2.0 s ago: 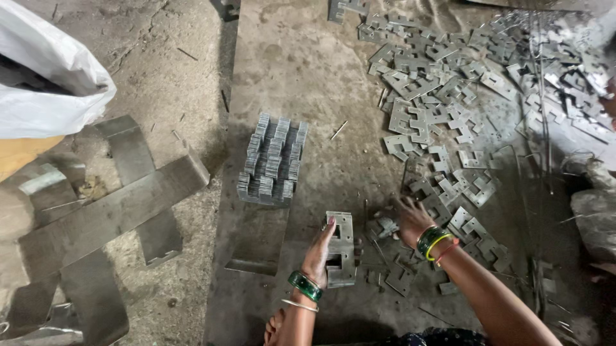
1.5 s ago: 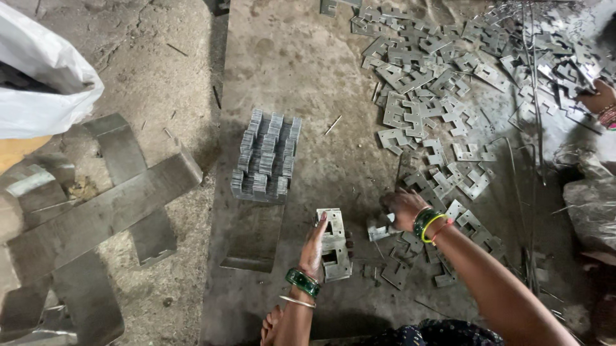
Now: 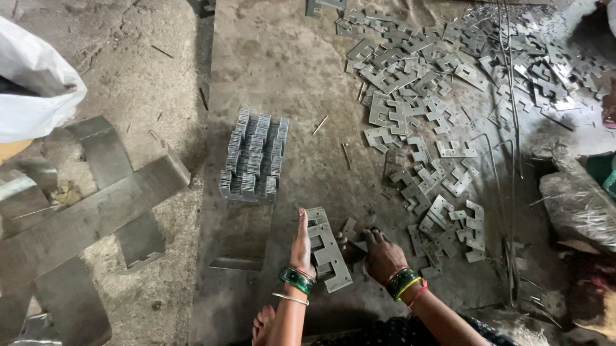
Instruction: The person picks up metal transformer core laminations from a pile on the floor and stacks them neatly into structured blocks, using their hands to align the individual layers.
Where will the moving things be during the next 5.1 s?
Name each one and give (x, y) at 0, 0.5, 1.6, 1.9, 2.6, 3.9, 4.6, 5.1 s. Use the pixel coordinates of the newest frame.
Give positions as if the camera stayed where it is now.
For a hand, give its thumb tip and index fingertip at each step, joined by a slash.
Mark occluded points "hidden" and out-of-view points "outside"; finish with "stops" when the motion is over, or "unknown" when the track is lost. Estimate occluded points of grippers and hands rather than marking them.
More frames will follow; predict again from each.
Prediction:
bunch of E-shaped metal laminations: (326, 250) (326, 249) (334, 250) (338, 251) (336, 249) (340, 259) (338, 251) (337, 252)
single E-shaped metal lamination: hidden hidden (436, 218) (436, 218) (433, 218) (381, 241) hidden hidden
left hand: (300, 218)/(302, 212) (297, 219)/(301, 218) (307, 216)/(328, 221) (317, 216)/(333, 217) (335, 233)/(337, 227) (327, 225)/(345, 229) (335, 235)/(341, 233) (336, 233)/(338, 229)
right hand: (369, 254)/(365, 231) (413, 220)/(425, 212) (453, 238)/(462, 224) (457, 232)/(468, 226) (442, 222)/(423, 206) (426, 244)/(423, 217) (417, 246)/(430, 224) (418, 244)/(439, 225)

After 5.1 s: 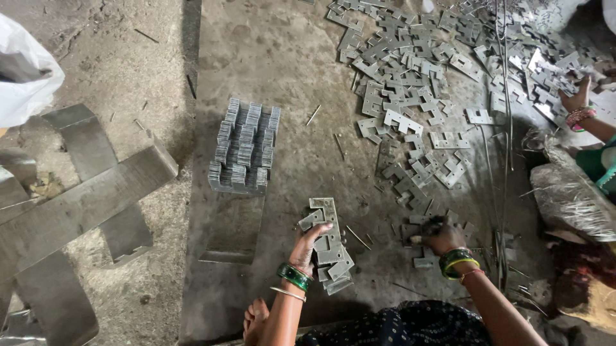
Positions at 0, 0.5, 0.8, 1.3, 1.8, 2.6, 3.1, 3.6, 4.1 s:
bunch of E-shaped metal laminations: (329, 245) (333, 246) (331, 247) (329, 246) (329, 246) (329, 249) (305, 228) (287, 223) (286, 224)
single E-shaped metal lamination: (420, 240) (335, 244) hidden hidden hidden hidden hidden hidden hidden
single E-shaped metal lamination: hidden hidden (422, 235) (418, 243) (418, 244) (328, 245) hidden hidden hidden
left hand: (329, 226)/(330, 221) (316, 219)/(330, 219) (326, 225)/(337, 226) (324, 221)/(333, 221) (325, 223)/(329, 217) (312, 221)/(317, 215) (288, 208)/(299, 206) (260, 204)/(269, 201) (260, 204)/(273, 199)
right hand: (411, 236)/(432, 217) (415, 233)/(411, 208) (427, 234)/(423, 218) (423, 251)/(421, 223) (422, 257)/(427, 229) (451, 222)/(448, 201) (407, 286)/(401, 280) (376, 281)/(372, 273) (393, 243)/(403, 248)

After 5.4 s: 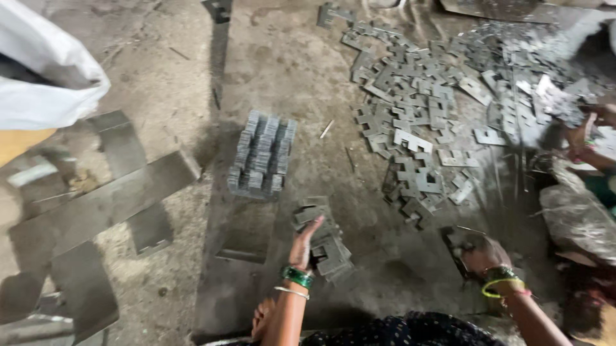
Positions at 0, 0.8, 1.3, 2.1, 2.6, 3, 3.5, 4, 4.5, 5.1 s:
bunch of E-shaped metal laminations: (323, 239) (342, 257) (352, 280) (335, 269) (319, 250) (259, 240) (245, 190) (248, 194) hidden hidden
left hand: (314, 218)/(323, 212) (357, 258)/(348, 244) (351, 297)/(341, 271) (300, 230)/(302, 218) (326, 254)/(307, 243) (203, 173)/(211, 181) (208, 160)/(218, 161) (213, 114)/(223, 117) (205, 156)/(210, 143) outside
right hand: (456, 249)/(459, 249) (376, 273)/(390, 232) (353, 298)/(355, 261) (345, 286)/(354, 248) (320, 256)/(339, 232) (245, 238)/(253, 207) (240, 206)/(281, 166) (258, 146)/(294, 132) (356, 199)/(367, 172) outside

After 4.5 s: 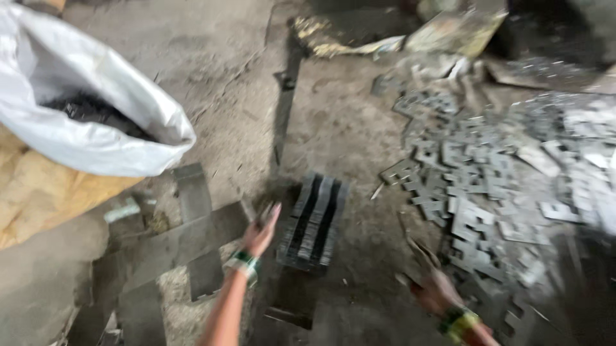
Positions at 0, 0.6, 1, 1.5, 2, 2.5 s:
left hand: (272, 214)/(276, 201) outside unknown
right hand: (415, 272)/(426, 243) outside outside outside outside outside

